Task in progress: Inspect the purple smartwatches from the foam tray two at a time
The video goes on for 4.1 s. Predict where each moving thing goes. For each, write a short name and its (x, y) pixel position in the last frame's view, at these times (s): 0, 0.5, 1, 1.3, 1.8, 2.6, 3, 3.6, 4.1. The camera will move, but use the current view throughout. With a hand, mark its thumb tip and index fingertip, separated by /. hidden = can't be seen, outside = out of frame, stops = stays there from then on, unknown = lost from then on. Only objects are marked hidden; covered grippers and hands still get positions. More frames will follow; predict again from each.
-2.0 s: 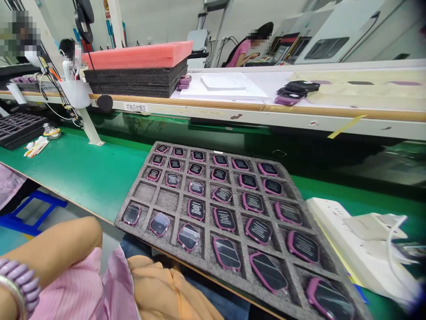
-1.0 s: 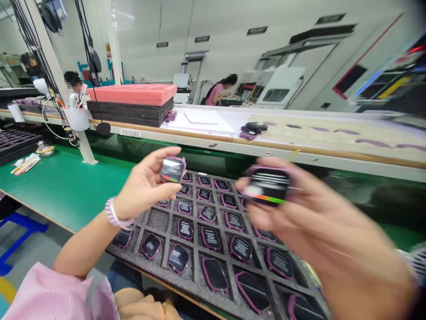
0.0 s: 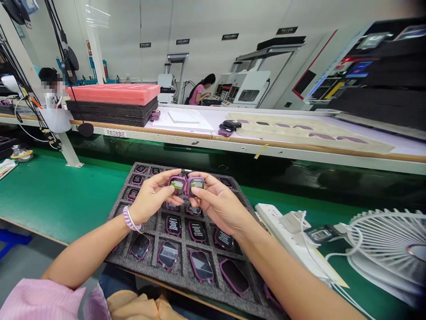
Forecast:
purple smartwatch: (177, 186) (188, 131) (182, 121) (178, 121) (173, 119) (157, 108) (171, 117) (177, 119) (180, 121)
purple smartwatch: (197, 186) (211, 132) (224, 124) (228, 125) (234, 123) (284, 114) (246, 124) (238, 127) (240, 127)
left hand: (178, 189)/(181, 170) (182, 136)/(192, 115) (188, 133)/(185, 106) (183, 133)/(180, 106) (180, 130)/(174, 104) (165, 122)/(157, 87) (179, 131)/(176, 101) (184, 130)/(180, 104) (187, 127)/(185, 107)
right hand: (190, 188)/(190, 177) (219, 118)/(206, 122) (237, 108)/(225, 111) (226, 127)/(229, 113) (232, 134)/(234, 111) (276, 128)/(285, 99) (246, 133)/(248, 111) (238, 133)/(236, 114) (240, 136)/(237, 114)

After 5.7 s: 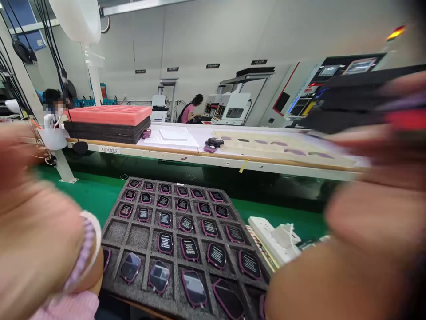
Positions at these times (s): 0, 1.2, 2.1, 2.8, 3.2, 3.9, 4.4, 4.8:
purple smartwatch: hidden hidden (117, 230) (124, 201) stops
purple smartwatch: hidden (160, 204) (138, 234) (141, 234) (141, 234) (141, 234) hidden hidden
purple smartwatch: (105, 260) (105, 260) (105, 260) (106, 251) (72, 248) (98, 213) (161, 162) (161, 171)
purple smartwatch: (130, 268) (130, 268) (130, 268) (138, 289) (190, 277) (266, 260) (189, 175) (183, 171)
gray foam tray of watches: (178, 236) (178, 236) (178, 236) (178, 236) (178, 236) (173, 208) stops

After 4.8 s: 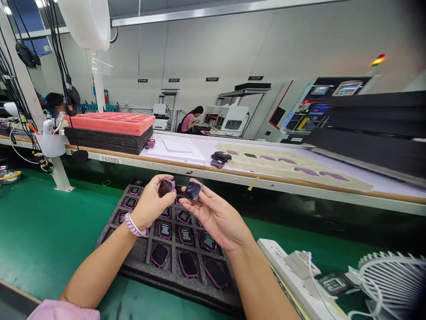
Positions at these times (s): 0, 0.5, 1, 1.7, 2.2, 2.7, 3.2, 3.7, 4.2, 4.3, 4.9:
purple smartwatch: (166, 188) (166, 189) (165, 189) (165, 189) (165, 189) (166, 189) (167, 189) (167, 190) (175, 193) (176, 194) (179, 194)
purple smartwatch: (192, 191) (190, 195) (190, 200) (192, 198) (191, 199) (192, 198) (192, 198) (192, 199) (196, 196) stops
left hand: (176, 192)/(173, 178) (172, 195)/(170, 178) (171, 196)/(171, 179) (173, 195)/(171, 179) (173, 194)/(172, 179) (174, 195)/(172, 178) (175, 195)/(173, 179) (177, 196)/(174, 179) (177, 183)/(176, 184) (175, 183)/(176, 181) (180, 195)/(179, 184)
right hand: (198, 191)/(192, 181) (197, 196)/(190, 181) (196, 199)/(187, 184) (198, 197)/(190, 183) (197, 198)/(190, 184) (198, 199)/(190, 184) (198, 199)/(191, 183) (198, 201)/(191, 185) (202, 188)/(194, 186) (204, 187)/(193, 187) (195, 204)/(193, 188)

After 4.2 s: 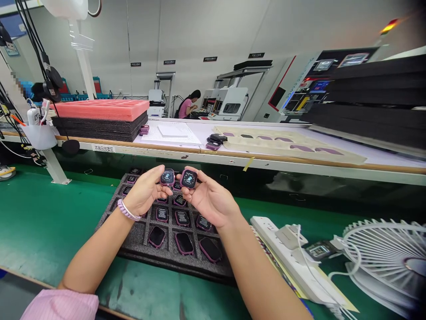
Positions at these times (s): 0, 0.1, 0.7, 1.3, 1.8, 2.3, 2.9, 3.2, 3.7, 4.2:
left hand: (169, 167)/(170, 169) (168, 167)/(170, 166) (172, 179)/(172, 168) (176, 182)/(173, 169) (175, 182)/(173, 169) (173, 174)/(175, 168) (175, 180)/(176, 170) (177, 181)/(176, 169) (176, 186)/(177, 170) (178, 181)/(175, 169)
right hand: (194, 170)/(187, 169) (196, 169)/(186, 170) (187, 186)/(186, 171) (187, 185)/(185, 171) (187, 186)/(185, 171) (193, 175)/(187, 171) (187, 182)/(186, 171) (189, 181)/(186, 171) (186, 184)/(187, 172) (187, 185)/(185, 170)

